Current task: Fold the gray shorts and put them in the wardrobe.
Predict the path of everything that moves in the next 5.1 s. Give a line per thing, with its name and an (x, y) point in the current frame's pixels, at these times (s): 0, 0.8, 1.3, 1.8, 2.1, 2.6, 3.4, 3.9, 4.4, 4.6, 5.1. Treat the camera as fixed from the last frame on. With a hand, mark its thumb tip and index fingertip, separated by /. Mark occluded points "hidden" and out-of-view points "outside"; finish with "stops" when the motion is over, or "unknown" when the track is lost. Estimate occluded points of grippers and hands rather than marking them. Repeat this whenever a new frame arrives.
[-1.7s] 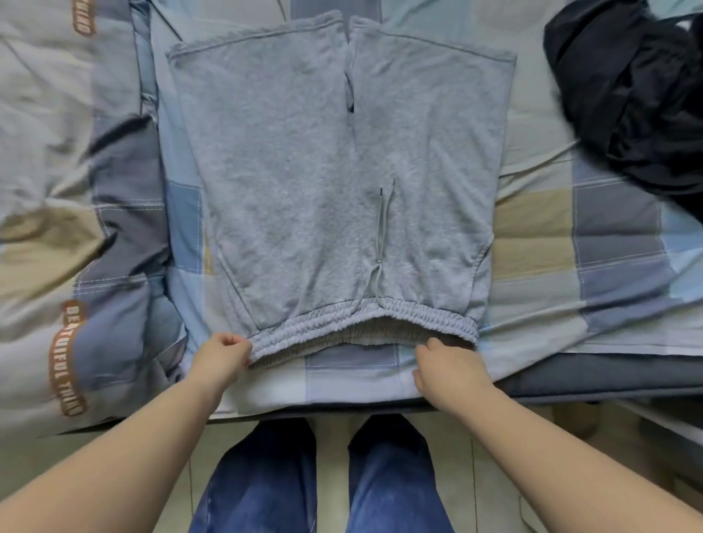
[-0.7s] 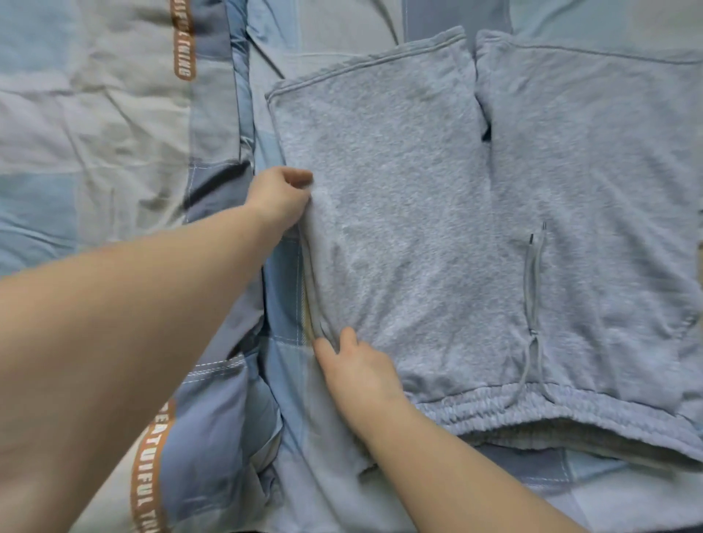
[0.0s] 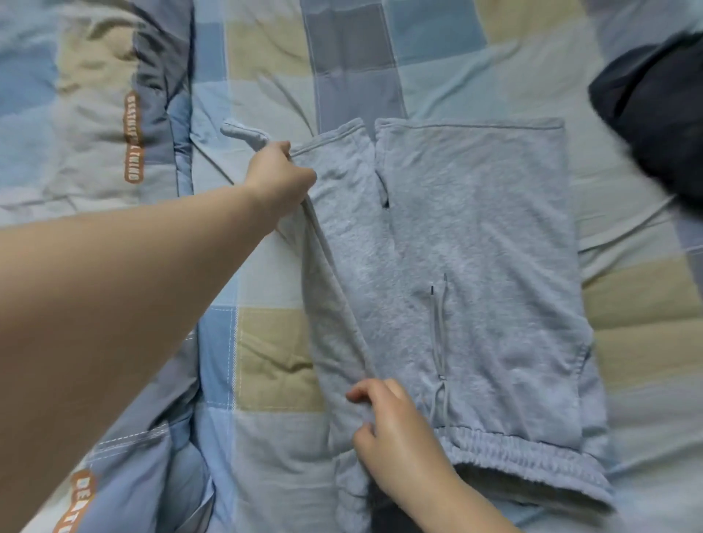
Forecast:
gray shorts: (439, 297) (541, 308) (539, 322) (511, 299) (513, 340) (525, 377) (562, 278) (498, 248) (506, 244) (503, 247) (494, 250)
left hand: (300, 171)/(303, 149) (584, 163)/(571, 144) (544, 258)/(529, 219) (473, 416)/(413, 391) (484, 500)/(462, 490) outside/(482, 521) (496, 234)/(489, 231) (443, 213)/(423, 205) (403, 273)/(410, 290) (420, 281)/(409, 273) (491, 254)/(466, 208)
right hand: (362, 418)/(344, 388) (594, 431)/(597, 358) (600, 440)/(610, 386) (579, 460)/(588, 465) (610, 525)/(612, 523) outside (673, 256)/(643, 242) (569, 198)/(575, 196) (624, 270)/(618, 279) (608, 274)/(614, 264) (507, 255)/(514, 212)

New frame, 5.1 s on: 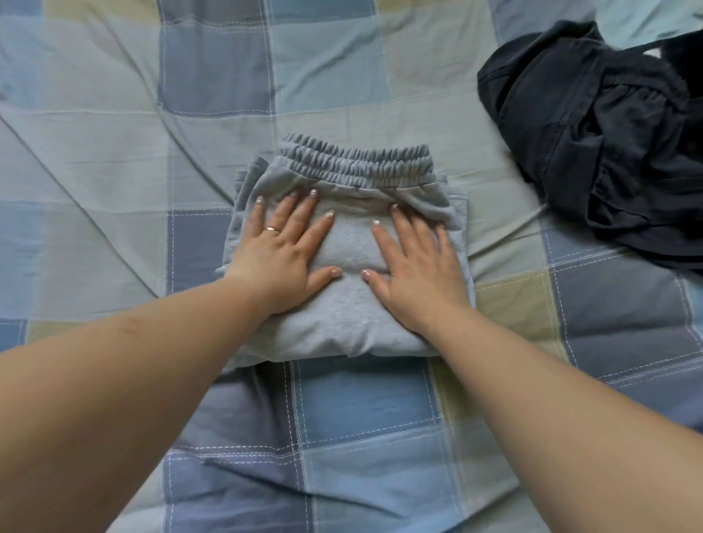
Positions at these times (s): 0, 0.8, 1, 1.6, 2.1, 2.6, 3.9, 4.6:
gray shorts: (351, 258) (355, 298) (347, 407) hidden hidden hidden hidden hidden
left hand: (339, 266)/(326, 207) (315, 315)/(335, 284) (291, 412)/(317, 393) unknown
right hand: (364, 265)/(379, 215) (386, 321)/(384, 274) (388, 426)/(385, 373) unknown

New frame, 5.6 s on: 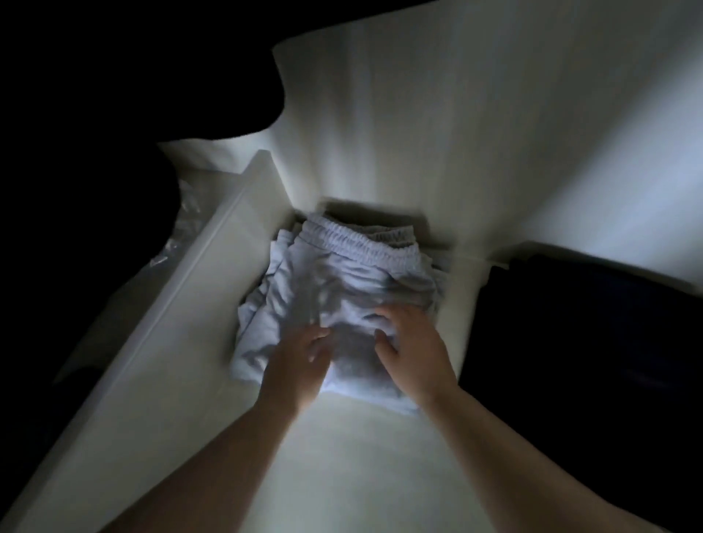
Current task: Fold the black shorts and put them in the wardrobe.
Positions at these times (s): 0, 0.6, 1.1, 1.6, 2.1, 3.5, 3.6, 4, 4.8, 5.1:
gray shorts: (343, 313) (330, 368) (330, 368) hidden hidden hidden hidden hidden hidden hidden

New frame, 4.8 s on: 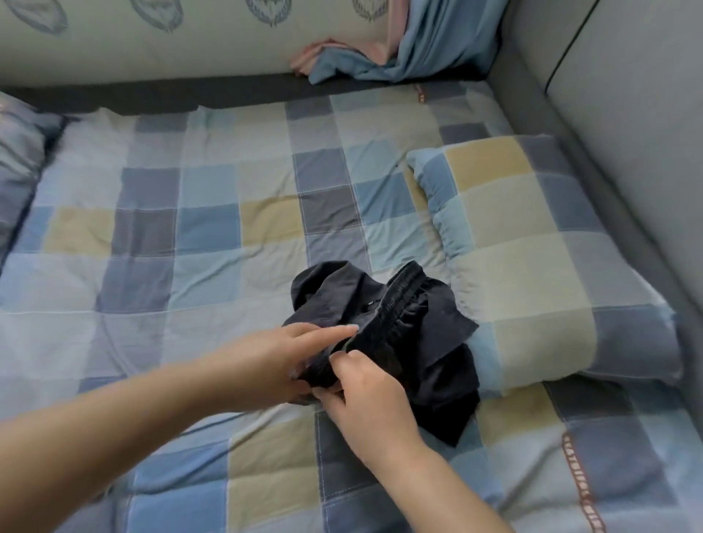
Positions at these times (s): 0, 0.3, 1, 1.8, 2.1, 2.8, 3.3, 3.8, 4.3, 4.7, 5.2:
black shorts: (390, 335) (312, 409) hidden hidden hidden hidden hidden hidden hidden outside (113, 479)
left hand: (316, 388)/(359, 328) (172, 512)/(199, 443) unknown
right hand: (312, 383)/(323, 364) (154, 500)/(178, 466) unknown

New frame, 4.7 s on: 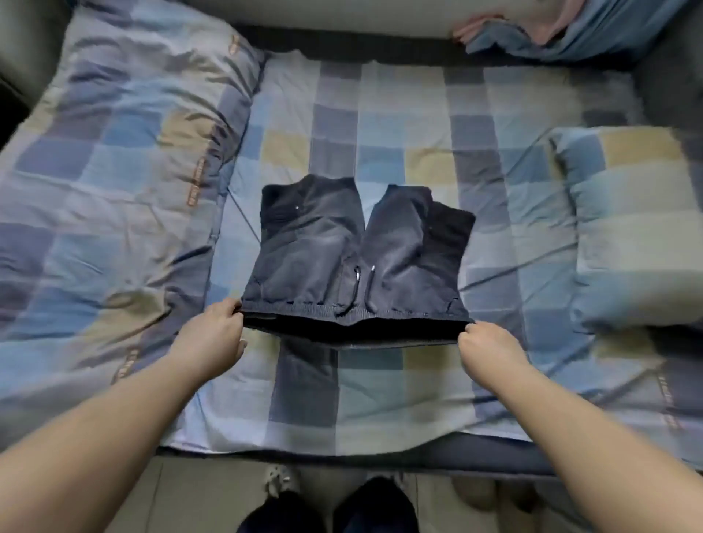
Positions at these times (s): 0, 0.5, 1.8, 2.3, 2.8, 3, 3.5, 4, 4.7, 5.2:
black shorts: (357, 264) (350, 316) (347, 316) (346, 317) (374, 315) (397, 310) (425, 335) (420, 345) (410, 326) (401, 346)
left hand: (246, 339)/(235, 320) (245, 440)/(244, 422) (249, 297)/(252, 280) (262, 273)/(262, 261) (329, 248)/(334, 230) (397, 250)/(394, 224) (457, 297)/(456, 284) (456, 323)/(461, 290) (348, 405)/(344, 389) (347, 424)/(332, 399)
right hand: (473, 343)/(466, 342) (434, 441)/(433, 440) (251, 372)/(241, 355) (263, 361)/(256, 357) (330, 348)/(318, 323) (382, 353)/(373, 327) (418, 402)/(418, 372) (424, 421)/(432, 382) (424, 425)/(420, 415) (418, 443)/(413, 436)

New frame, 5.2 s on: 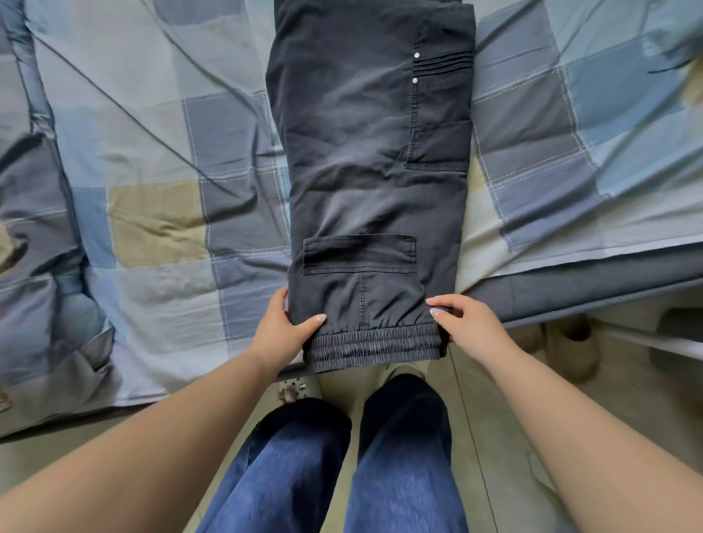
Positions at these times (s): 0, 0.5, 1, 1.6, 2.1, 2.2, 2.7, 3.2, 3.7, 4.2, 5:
black shorts: (373, 181) (360, 257) (366, 203) (373, 167) (371, 160) (373, 151) (369, 167) (369, 153) (377, 159) (386, 218) hidden
left hand: (324, 315)/(299, 289) (261, 380)/(284, 381) (297, 204)/(306, 204) (311, 94)/(307, 112) (317, 105)/(295, 72) (338, 116)/(327, 78) (336, 171)/(321, 135) (316, 159)/(291, 104) (320, 160)/(341, 117) (295, 186)/(344, 127) unknown
right hand: (431, 308)/(422, 302) (430, 430)/(404, 399) (440, 244)/(436, 233) (449, 107)/(440, 110) (445, 104)/(461, 73) (422, 114)/(431, 76) (402, 168)/(415, 127) (411, 184)/(437, 122) (417, 172)/(425, 128) (449, 251)/(477, 184) unknown

